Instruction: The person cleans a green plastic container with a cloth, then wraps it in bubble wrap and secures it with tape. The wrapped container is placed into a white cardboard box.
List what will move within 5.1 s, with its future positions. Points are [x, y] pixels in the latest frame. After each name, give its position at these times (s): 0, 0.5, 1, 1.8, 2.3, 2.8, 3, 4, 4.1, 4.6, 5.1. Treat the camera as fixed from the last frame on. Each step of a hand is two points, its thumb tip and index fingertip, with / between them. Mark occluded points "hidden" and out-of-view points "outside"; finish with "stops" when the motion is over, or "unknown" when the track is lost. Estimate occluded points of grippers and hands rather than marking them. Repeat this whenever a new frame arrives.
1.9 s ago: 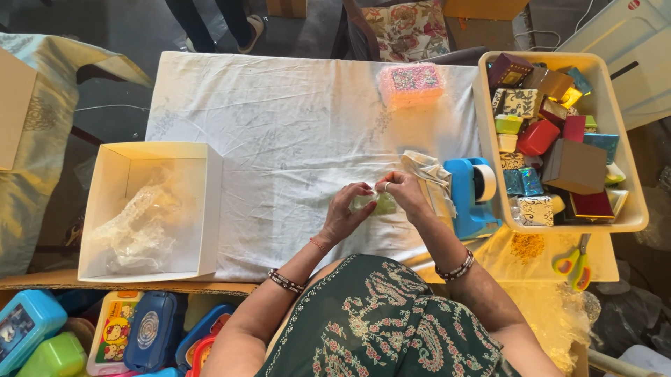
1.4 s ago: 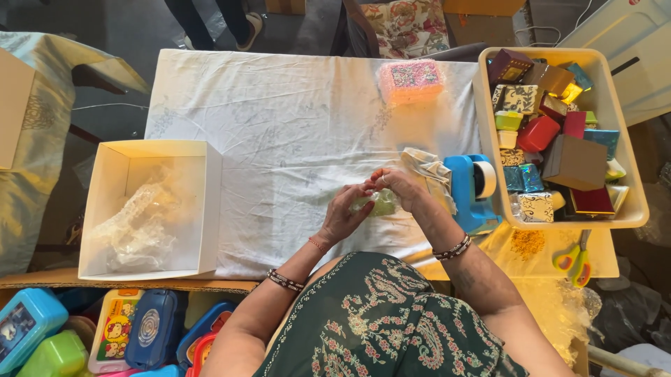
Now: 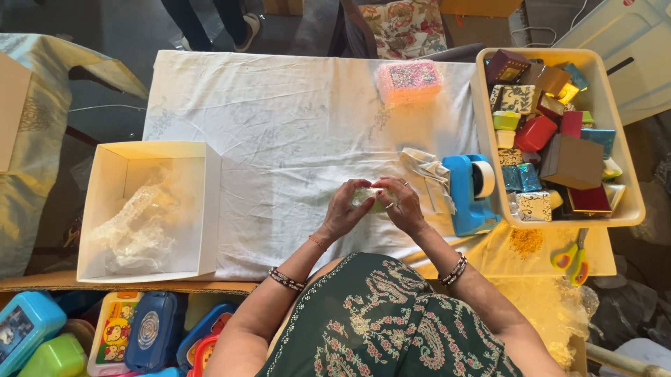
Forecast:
bubble-wrapped green plastic container: [373, 199] [353, 183] [353, 190] [375, 187] [369, 200] [372, 207] stops
left hand: [372, 201]/[366, 186] [341, 177]/[339, 166] [344, 190]/[340, 171] [352, 212]/[348, 157] [371, 217]/[363, 184] [375, 219]/[367, 177] [374, 215]/[377, 185] [377, 208]/[375, 193] [378, 207]/[379, 188] [376, 192]/[375, 191] [379, 195]/[377, 195]
right hand: [378, 193]/[377, 185] [374, 208]/[382, 179] [360, 208]/[370, 178] [390, 198]/[404, 174] [405, 178]/[391, 181] [389, 182]/[388, 184] [391, 181]/[389, 183] [396, 176]/[394, 180] [395, 176]/[393, 180] [392, 200]/[391, 199] [400, 182]/[398, 181]

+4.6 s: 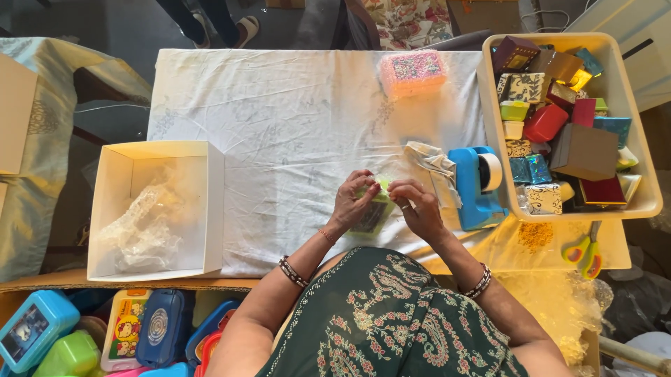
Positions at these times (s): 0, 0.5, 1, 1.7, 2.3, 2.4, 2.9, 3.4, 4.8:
left hand: [378, 188]/[377, 187] [381, 191]/[379, 191] [378, 191]/[373, 173] [377, 194]/[377, 189] [377, 194]/[369, 172] [376, 193]/[370, 171] [382, 200]/[376, 192] [384, 207]/[378, 198] [373, 203]/[364, 181]
right hand: [394, 196]/[393, 195] [402, 177]/[401, 176] [404, 175]/[402, 178] [405, 186]/[399, 175] [389, 188]/[388, 185] [390, 190]/[389, 187] [391, 180]/[393, 181] [381, 187]/[383, 180] [377, 210]/[380, 181]

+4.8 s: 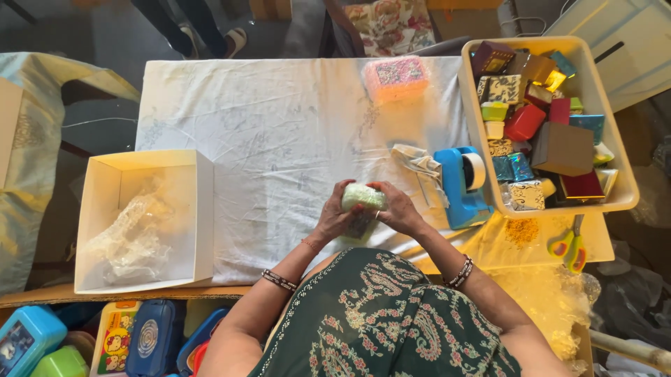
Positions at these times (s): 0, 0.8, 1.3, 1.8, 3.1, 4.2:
bubble-wrapped green plastic container: [361, 210] [363, 186] [353, 190] [351, 189] [364, 185] [361, 193]
crumpled off-white cloth: [420, 168] [420, 168] [420, 168] [420, 168] [339, 195] [422, 178]
left hand: [363, 207]/[354, 185] [335, 195]/[334, 187] [353, 205]/[336, 174] [353, 209]/[338, 176] [336, 208]/[326, 181] [348, 221]/[332, 176]
right hand: [368, 214]/[370, 185] [395, 183]/[390, 184] [355, 203]/[362, 172] [353, 204]/[358, 173] [343, 201]/[334, 180] [386, 185]/[390, 178]

